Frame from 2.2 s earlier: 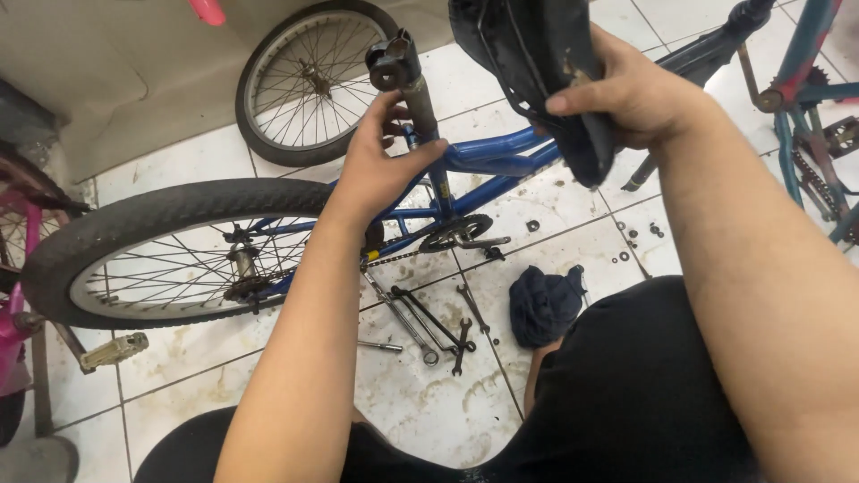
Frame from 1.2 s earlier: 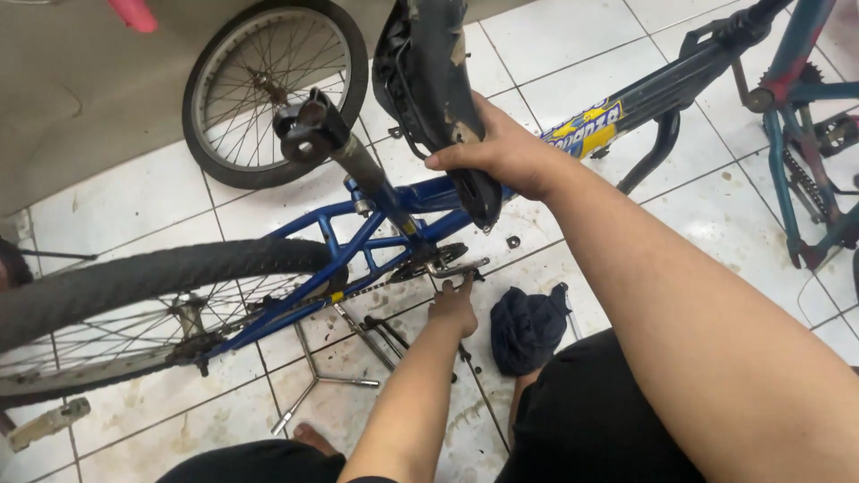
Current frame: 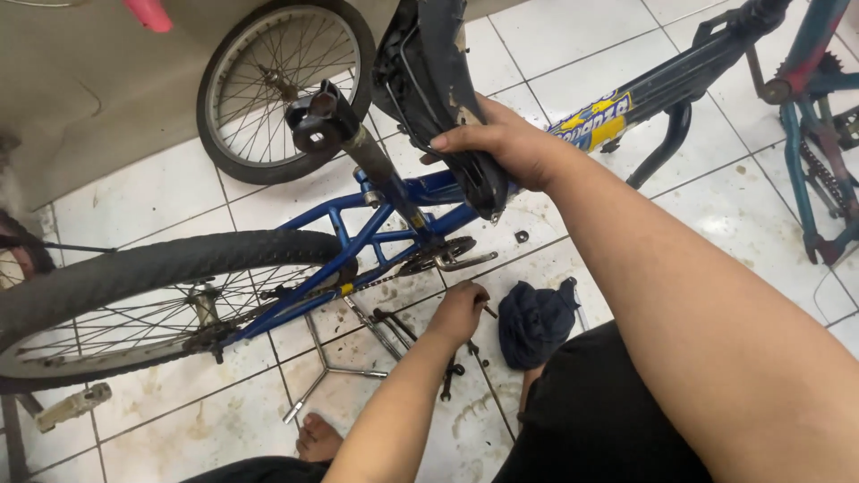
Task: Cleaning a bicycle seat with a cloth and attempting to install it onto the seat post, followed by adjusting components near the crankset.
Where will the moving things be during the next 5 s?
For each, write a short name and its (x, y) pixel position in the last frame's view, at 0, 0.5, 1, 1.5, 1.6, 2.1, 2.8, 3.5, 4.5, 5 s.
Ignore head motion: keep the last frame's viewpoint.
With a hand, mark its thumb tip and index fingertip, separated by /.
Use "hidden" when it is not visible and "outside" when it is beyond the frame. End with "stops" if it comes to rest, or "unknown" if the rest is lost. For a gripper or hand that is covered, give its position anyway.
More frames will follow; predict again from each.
worn black bicycle saddle: (436, 94) (459, 125) (548, 222) (541, 272) (541, 268) (557, 267) (554, 282) stops
long seat clamp bolt with fittings: (485, 306) (399, 284) (409, 270) (419, 297) (412, 323) hidden hidden hidden (401, 327) (391, 308)
small dark metal clamp plate: hidden hidden hidden hidden hidden hidden hidden hidden (412, 328) (476, 292)
small dark open-ended wrench: (474, 350) (474, 350) (474, 350) (474, 350) (474, 350) (474, 350) (474, 350) (450, 338) (445, 344) (442, 347)
left hand: (481, 302)/(484, 296) (400, 282)/(409, 257) (407, 263)/(406, 248) (425, 290)/(428, 282) (422, 304)/(421, 292) (424, 332)/(419, 306) (383, 348)/(374, 312) (383, 364)/(390, 334) (397, 316)/(409, 305) (405, 321)/(400, 307)
right hand: (426, 157)/(425, 120) (460, 177)/(459, 122) (505, 283)/(580, 190) (528, 319)/(571, 269) (529, 301)/(570, 264) (523, 294)/(533, 257) (511, 266)/(505, 250) (450, 316)/(464, 305) (413, 299)/(406, 313) (467, 292)/(474, 286)

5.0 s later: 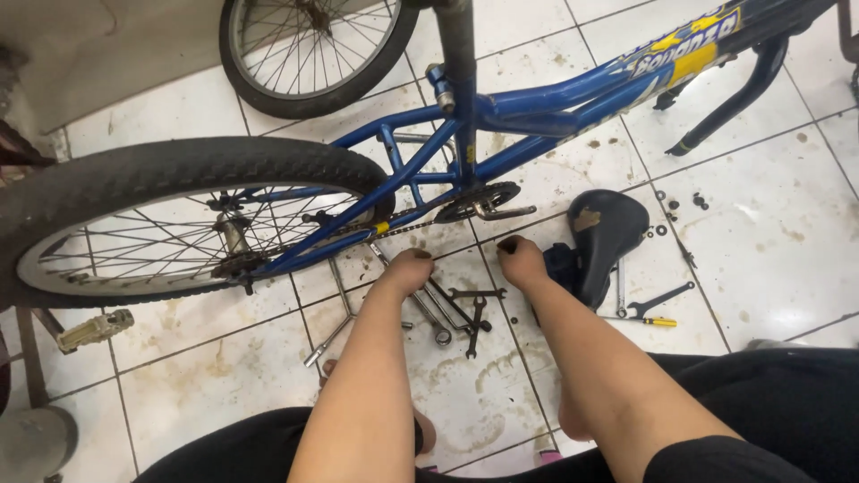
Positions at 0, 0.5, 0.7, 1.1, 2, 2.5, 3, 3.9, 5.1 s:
long seat clamp bolt with fittings: (420, 255) (405, 269) stops
small dark metal clamp plate: (442, 64) (442, 64) (442, 64) (442, 64) (432, 76) (427, 83) (451, 37) (515, 259) (516, 271)
left hand: (436, 267)/(429, 255) (385, 294)/(379, 278) (356, 193)/(328, 137) (376, 165)/(372, 113) (396, 219)/(386, 190) (387, 172)/(388, 156) (336, 188)/(374, 143) (388, 239)/(394, 188) (458, 313)/(451, 295)
right hand: (497, 246)/(503, 241) (504, 258)/(509, 259) (523, 153)/(527, 162) (478, 36)/(485, 33) (451, 87)/(442, 91) (428, 94)/(428, 90) (445, 45)/(450, 60) (509, 261)/(509, 254) (509, 275)/(515, 268)

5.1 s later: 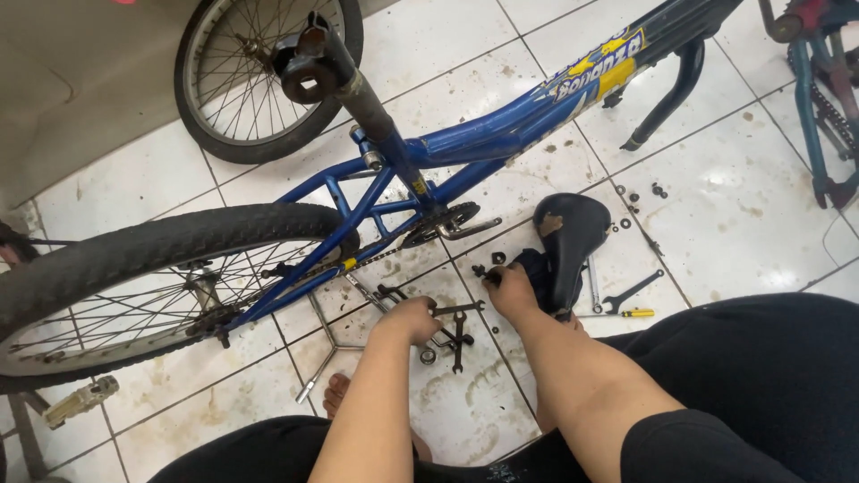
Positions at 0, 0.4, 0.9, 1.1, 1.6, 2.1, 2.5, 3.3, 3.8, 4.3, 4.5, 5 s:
long seat clamp bolt with fittings: (385, 291) (433, 294) (432, 276) (428, 273) (435, 275) (432, 266) (430, 260) (425, 265) stops
small dark metal clamp plate: (493, 276) (450, 299) (452, 266) (445, 262) (442, 275) (442, 264) (438, 258) (433, 263) stops
left hand: (439, 326)/(432, 309) (434, 305)/(429, 271) (448, 289)/(438, 265) (443, 284)/(430, 260) (445, 289)/(429, 256) (450, 286)/(427, 243) (440, 279)/(427, 242) (438, 278)/(425, 258) (435, 275)/(424, 258) (441, 286)/(421, 249) (441, 289)/(424, 252) (440, 280)/(425, 253)
right hand: (487, 281)/(492, 274) (441, 306)/(445, 294) (446, 281)/(438, 258) (437, 272)/(432, 252) (440, 270)/(438, 255) (450, 260)/(444, 245) (448, 256)/(444, 239) (440, 261)/(435, 248) (437, 262)/(431, 250) (439, 258)/(434, 247) (439, 262)/(435, 250) (443, 251)/(434, 247)

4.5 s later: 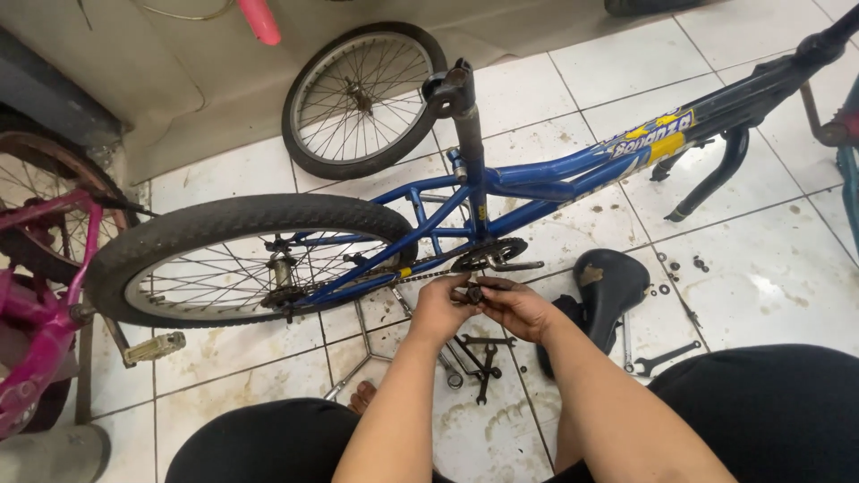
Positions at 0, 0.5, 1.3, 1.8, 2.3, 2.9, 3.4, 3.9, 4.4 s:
small dark metal clamp plate: (474, 294) (471, 294) (466, 296) (462, 305) (459, 305) (460, 307) (464, 306) (463, 307) hidden
small dark metal clamp plate: hidden hidden hidden hidden hidden (526, 322) (524, 322) (486, 313) (480, 309)
left hand: (479, 312)/(468, 278) (478, 306)/(468, 280) (477, 310)/(462, 288) (469, 314)/(467, 293) (477, 316)/(467, 297) (475, 317)/(468, 299) (476, 315)/(466, 295) (480, 319)/(469, 298) (484, 302)/(474, 296)
right hand: (479, 291)/(476, 281) (485, 281)/(476, 278) (496, 273)/(467, 280) (489, 279)/(468, 286) (511, 276)/(494, 280) (528, 307)/(525, 303) (510, 299)/(510, 305) (484, 316)/(481, 307) (483, 308)/(479, 301)

